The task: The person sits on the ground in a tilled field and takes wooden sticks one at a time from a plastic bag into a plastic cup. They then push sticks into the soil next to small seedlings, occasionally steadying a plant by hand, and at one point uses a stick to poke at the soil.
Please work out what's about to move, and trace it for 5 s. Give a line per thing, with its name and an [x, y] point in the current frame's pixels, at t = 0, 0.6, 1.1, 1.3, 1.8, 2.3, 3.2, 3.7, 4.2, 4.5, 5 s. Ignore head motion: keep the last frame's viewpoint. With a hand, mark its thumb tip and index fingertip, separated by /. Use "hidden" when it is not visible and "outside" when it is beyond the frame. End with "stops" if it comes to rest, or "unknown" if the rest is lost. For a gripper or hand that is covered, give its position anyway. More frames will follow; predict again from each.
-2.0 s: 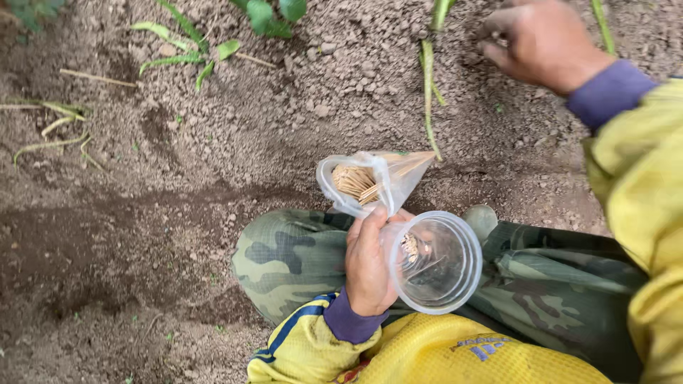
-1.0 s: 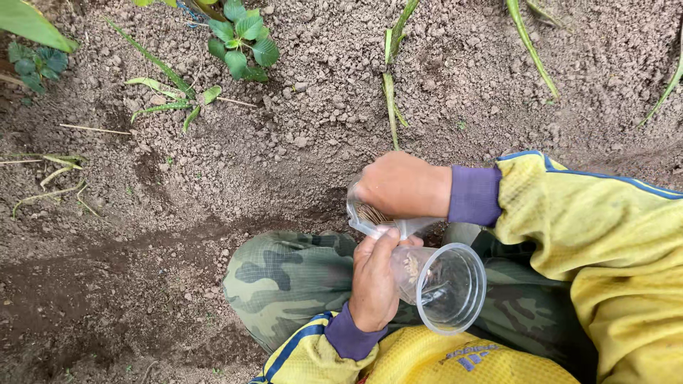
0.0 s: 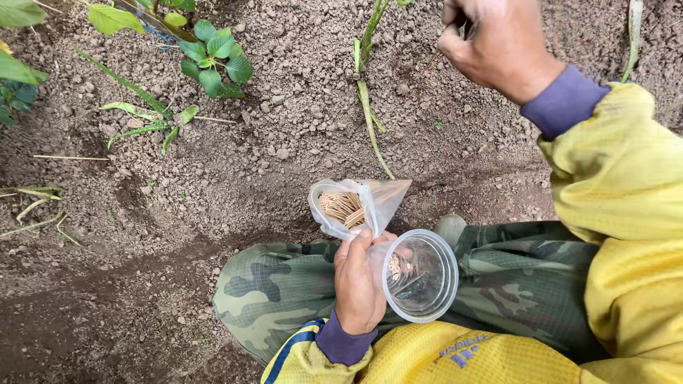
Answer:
clear plastic bag of wooden sticks: [352, 207] [336, 209] [313, 208] [309, 213] [293, 194] [275, 195] [335, 154] [321, 114] [306, 133] [304, 140] [305, 144]
clear plastic cup with seeds: [414, 273] [412, 268] [385, 271] [375, 267] [361, 242] [334, 240] [418, 184] [439, 136] [417, 142] stops
left hand: [362, 230]/[384, 234] [352, 231]/[375, 230] [328, 236]/[355, 238] [322, 233]/[345, 232] [310, 218]/[336, 218] [295, 212]/[325, 212] [350, 176]/[375, 159] [351, 131]/[374, 111] [337, 144]/[361, 123] [337, 149]/[357, 127] [337, 149]/[360, 123]
right hand: [463, 33]/[463, 32] [443, 222]/[421, 189] [403, 57]/[419, 18] [387, 44]/[407, 23] [367, 277]/[344, 268] [341, 250]/[318, 232] [456, 182]/[446, 174] [472, 99]/[432, 105] [432, 113]/[400, 115] [427, 110]/[406, 113] [438, 112]/[416, 113]

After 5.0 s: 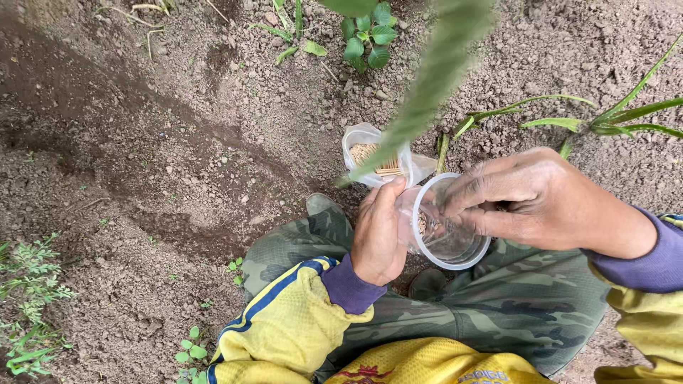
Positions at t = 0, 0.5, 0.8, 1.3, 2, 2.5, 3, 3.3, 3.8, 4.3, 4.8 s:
clear plastic bag of wooden sticks: [381, 159] [382, 159] [384, 155] [381, 158] [379, 160] [362, 166] [362, 166] [363, 168] [358, 170] stops
clear plastic cup with seeds: [444, 221] [440, 221] [440, 220] [434, 225] [382, 237] [365, 241] [363, 240] [365, 238] [362, 245] stops
left hand: [396, 180]/[423, 176] [395, 180]/[420, 177] [395, 180]/[421, 177] [393, 182]/[416, 182] [358, 195]/[376, 193] [345, 195]/[364, 208] [343, 196]/[360, 210] [345, 194]/[366, 209] [340, 200]/[361, 211] stops
right hand: [466, 222]/[455, 212] [466, 208]/[455, 199] [468, 206]/[456, 197] [476, 208]/[462, 195] outside/[638, 29] [611, 42]/[582, 35] [606, 45]/[580, 40] [597, 51]/[583, 48] [601, 35]/[581, 21] [591, 30]/[583, 25] [590, 29]/[582, 23]

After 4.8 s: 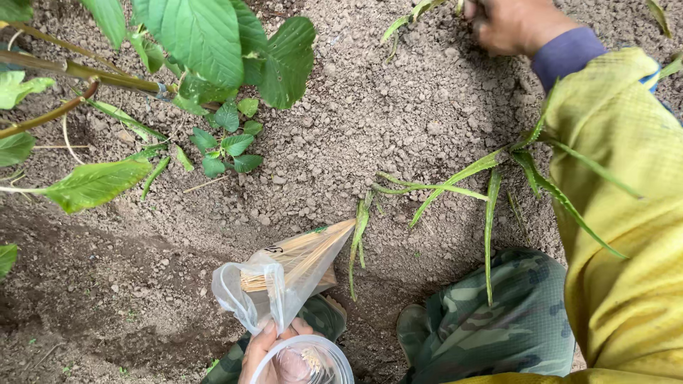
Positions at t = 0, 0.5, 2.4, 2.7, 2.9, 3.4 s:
clear plastic bag of wooden sticks: [279, 273] [278, 278] [279, 278] [272, 297] [255, 321] [282, 333]
clear plastic cup with seeds: [303, 368] [304, 371] [307, 378] outside outside outside
left hand: [268, 323]/[296, 320] [269, 327]/[298, 328] [267, 331]/[290, 329] [284, 345]/[305, 336] [295, 351]/[317, 344] [309, 360]/[331, 359]
right hand: [480, 29]/[469, 24] [478, 25]/[474, 21] [472, 43]/[473, 27] [368, 291]/[336, 256] [285, 349]/[283, 327] [305, 313]/[310, 302]

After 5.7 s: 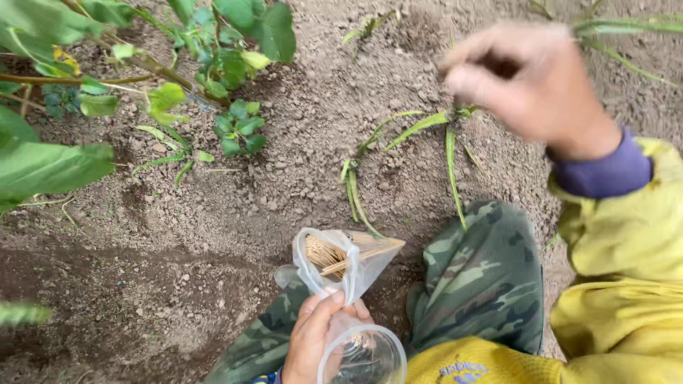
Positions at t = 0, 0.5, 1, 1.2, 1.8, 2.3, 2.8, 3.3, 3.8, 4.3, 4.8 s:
clear plastic bag of wooden sticks: [340, 259] [379, 266] [416, 260] [415, 259] [433, 259] [496, 267] [492, 270] [502, 264] [495, 271] [489, 270] [490, 275]
clear plastic cup with seeds: [361, 359] [406, 361] [429, 341] [439, 340] [493, 326] [533, 322] [540, 324] [517, 325] [549, 326] [546, 324] [553, 331]
left hand: [336, 294]/[355, 300] [383, 296]/[404, 311] [421, 286]/[435, 302] [423, 288]/[436, 298] [449, 280]/[464, 288] [498, 289]/[508, 292] [501, 293]/[512, 292] [490, 291]/[500, 295] [505, 290]/[518, 289] [501, 292]/[514, 286] [504, 296]/[518, 292]

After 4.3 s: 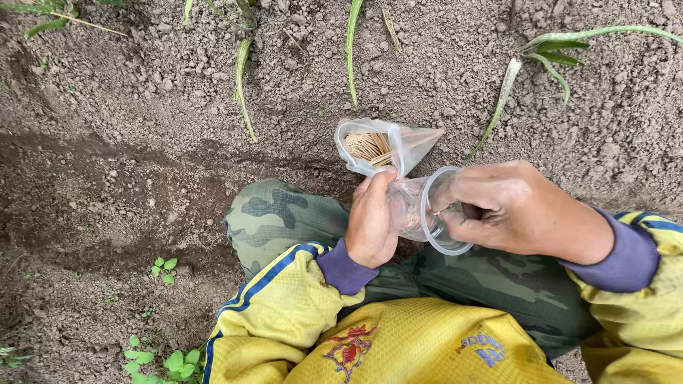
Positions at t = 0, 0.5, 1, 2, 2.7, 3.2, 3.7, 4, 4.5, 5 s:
clear plastic bag of wooden sticks: [379, 147] [380, 153] [400, 174] [398, 178] stops
clear plastic cup with seeds: [432, 210] [437, 217] [455, 250] [452, 262] [454, 262] [454, 264] [449, 262] stops
left hand: [389, 173]/[406, 168] [391, 177]/[410, 175] [414, 202]/[427, 207] [415, 209]/[428, 219] [417, 210]/[429, 219] [417, 210]/[429, 224] [411, 209]/[423, 219] stops
right hand: [449, 221]/[443, 209] [457, 212]/[441, 199] [488, 72]/[483, 70] [463, 81]/[453, 77] [472, 87]/[451, 72] [467, 89]/[440, 66] [463, 88]/[439, 71] [459, 82]/[446, 74] [469, 81]/[440, 65] [467, 92]/[444, 73]

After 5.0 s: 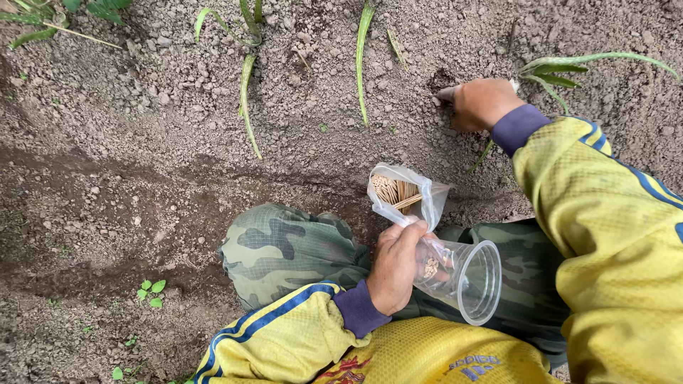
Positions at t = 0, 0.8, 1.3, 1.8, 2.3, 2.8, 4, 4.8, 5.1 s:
clear plastic bag of wooden sticks: [403, 195] [405, 196] [402, 192] [400, 209] [403, 188] [404, 194] [424, 131] [421, 128] [427, 122]
clear plastic cup with seeds: [459, 276] [461, 280] [459, 275] [459, 278] [459, 274] [457, 271] [471, 212] [464, 198] [473, 188]
left hand: [419, 224]/[431, 236] [421, 226]/[431, 238] [420, 222]/[431, 233] [423, 225]/[432, 235] [422, 222]/[430, 232] [417, 221]/[430, 229] [439, 162]/[453, 169] [432, 152]/[447, 160] [439, 145]/[455, 154]
right hand: [464, 110]/[441, 91] [449, 81]/[452, 76] [433, 105]/[434, 90] [396, 194]/[388, 181] [422, 172]/[420, 162] [537, 31]/[532, 40] [503, 234]/[477, 221] [459, 205]/[446, 188] [467, 195]/[459, 181]

